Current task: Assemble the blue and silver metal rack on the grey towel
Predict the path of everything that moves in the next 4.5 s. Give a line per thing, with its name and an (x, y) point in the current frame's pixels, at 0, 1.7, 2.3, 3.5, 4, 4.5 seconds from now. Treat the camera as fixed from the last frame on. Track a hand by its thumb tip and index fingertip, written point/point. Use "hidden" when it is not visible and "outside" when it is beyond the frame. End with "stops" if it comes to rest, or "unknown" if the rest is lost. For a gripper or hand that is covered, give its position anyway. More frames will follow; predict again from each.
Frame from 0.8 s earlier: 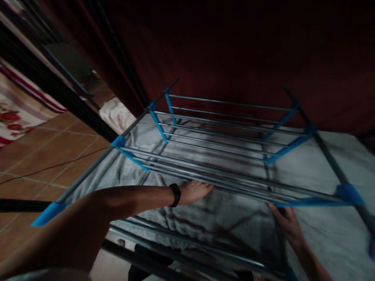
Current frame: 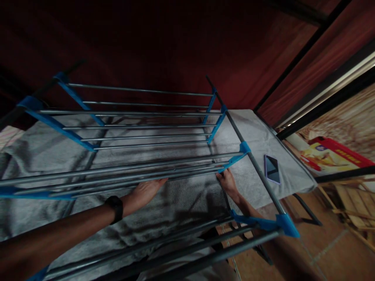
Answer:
left hand: (166, 178)/(172, 172) (153, 190)/(163, 184) (158, 184)/(168, 179) (154, 188)/(161, 181) (167, 198)/(185, 190) (177, 174)/(184, 169)
right hand: (217, 174)/(216, 169) (212, 177)/(212, 175) (213, 175)/(212, 172) (212, 176)/(212, 170) (212, 176)/(213, 169) (224, 170)/(224, 161)

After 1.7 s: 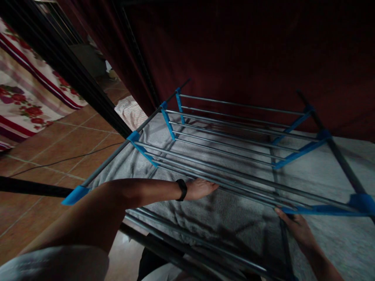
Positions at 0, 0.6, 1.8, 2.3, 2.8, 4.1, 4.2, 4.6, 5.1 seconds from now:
left hand: (212, 188)/(221, 187) (218, 185)/(227, 185) (213, 187)/(218, 183) (233, 204)/(254, 208) (245, 186)/(252, 184) (247, 186)/(254, 183) stops
right hand: (279, 211)/(277, 207) (281, 209)/(279, 204) (280, 209)/(280, 201) (280, 209)/(281, 200) (311, 212)/(312, 200) (313, 209)/(317, 197) stops

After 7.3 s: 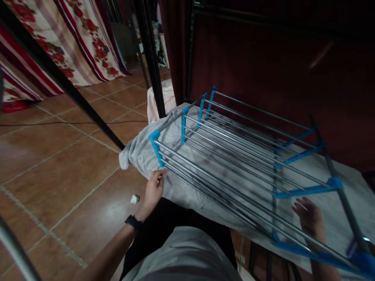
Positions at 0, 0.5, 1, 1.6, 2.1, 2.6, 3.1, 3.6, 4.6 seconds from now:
blue and silver metal rack: (234, 160) (227, 150) (227, 150) (226, 150) (230, 157) (225, 151) (225, 146) (228, 148) (228, 149)
left hand: (164, 176)/(167, 172) (176, 178)/(182, 172) (176, 176)/(183, 173) (181, 180)/(187, 177) (179, 181)/(186, 179) (186, 191)/(195, 189) (242, 213)/(249, 214) (249, 217)/(252, 219) (257, 224)/(263, 222)

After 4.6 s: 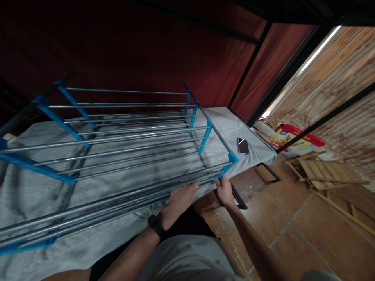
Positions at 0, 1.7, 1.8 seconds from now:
blue and silver metal rack: (141, 150) (142, 159) (143, 160)
left hand: (195, 189)/(199, 182) (51, 261)/(40, 252) (55, 255)/(49, 246)
right hand: (216, 179)/(215, 176) (153, 212)/(150, 206) (153, 212)/(152, 206)

